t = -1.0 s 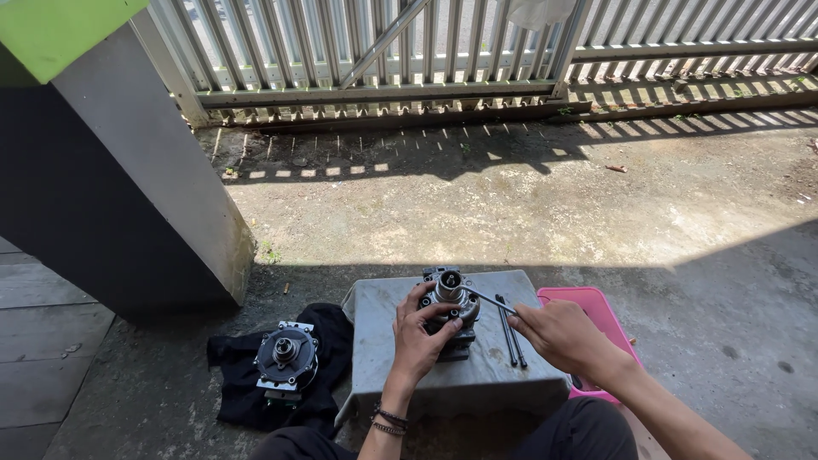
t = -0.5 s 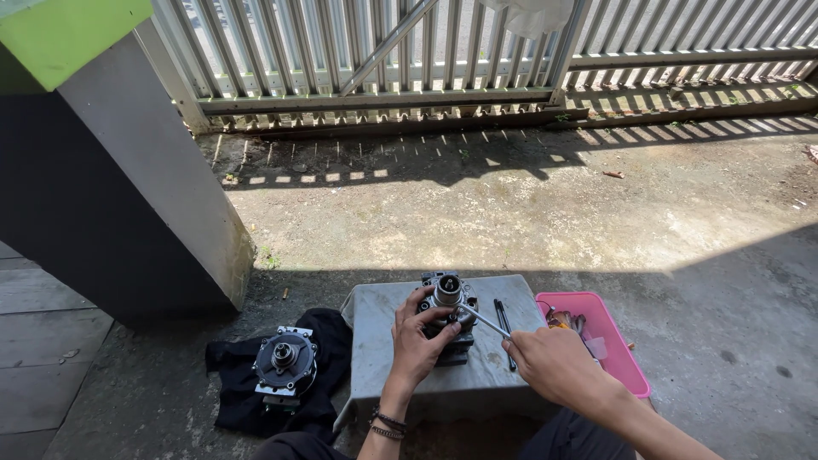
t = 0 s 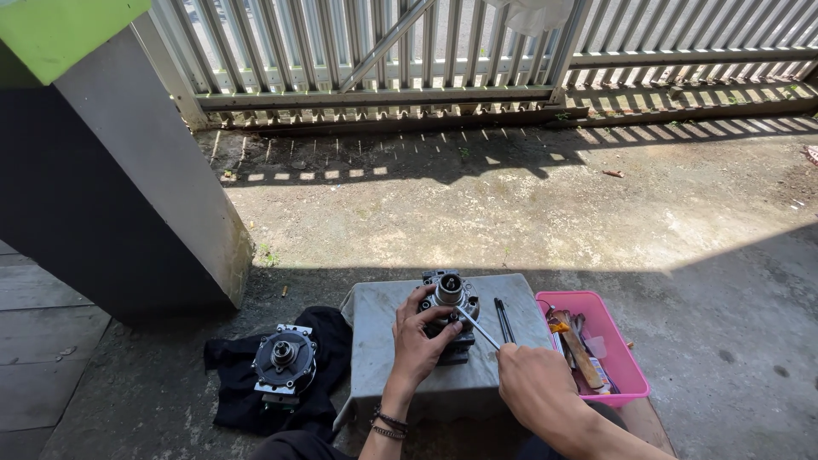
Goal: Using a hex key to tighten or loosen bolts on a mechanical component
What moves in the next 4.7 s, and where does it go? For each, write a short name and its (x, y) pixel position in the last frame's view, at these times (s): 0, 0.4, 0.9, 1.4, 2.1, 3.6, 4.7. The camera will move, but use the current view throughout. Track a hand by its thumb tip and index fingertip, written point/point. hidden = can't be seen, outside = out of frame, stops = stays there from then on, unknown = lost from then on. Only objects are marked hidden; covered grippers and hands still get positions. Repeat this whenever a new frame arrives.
silver L-shaped hex key: (487, 336) (486, 336) (492, 293) (477, 270) (497, 316) (487, 330) (495, 320)
right hand: (510, 364)/(520, 369) (496, 361)/(515, 375) (517, 298)/(509, 270) (475, 253)/(478, 249) (514, 331)/(537, 341) (493, 347)/(514, 365) (513, 330)/(526, 337)

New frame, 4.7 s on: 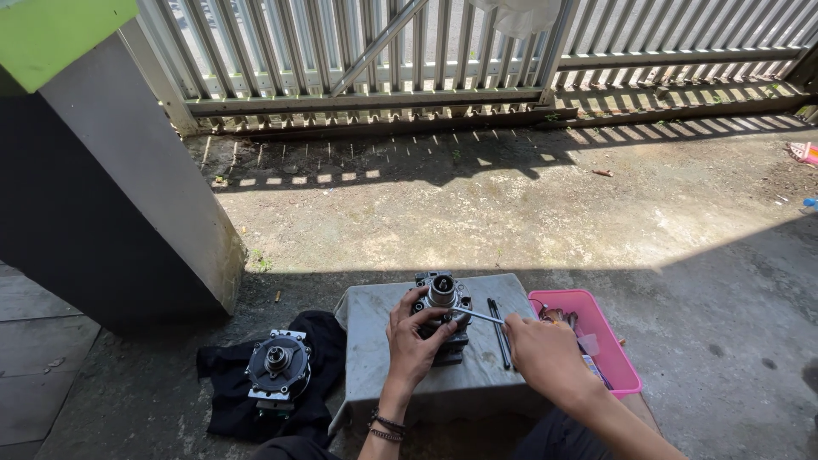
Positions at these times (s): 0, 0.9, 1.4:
silver L-shaped hex key: (489, 318) (471, 271) (503, 289)
right hand: (507, 328)/(520, 334) (471, 267)/(472, 258) (503, 311)/(511, 329)

